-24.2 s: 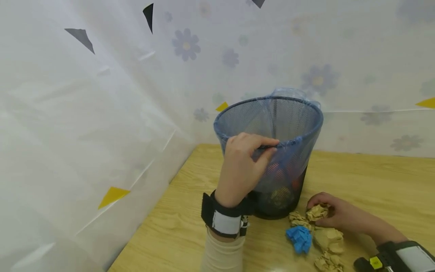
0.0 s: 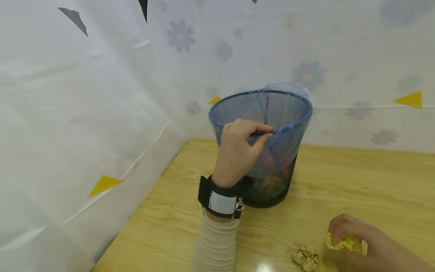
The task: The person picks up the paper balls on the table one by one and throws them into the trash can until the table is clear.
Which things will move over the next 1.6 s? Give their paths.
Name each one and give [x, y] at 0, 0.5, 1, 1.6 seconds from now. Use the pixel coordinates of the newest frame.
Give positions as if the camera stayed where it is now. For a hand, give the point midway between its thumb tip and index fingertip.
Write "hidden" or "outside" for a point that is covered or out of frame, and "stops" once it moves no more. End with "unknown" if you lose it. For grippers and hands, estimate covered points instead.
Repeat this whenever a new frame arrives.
yellow crumpled paper ball: [345, 243] [339, 220] [338, 193] hidden
right hand: [338, 248] [334, 226] [332, 201] unknown

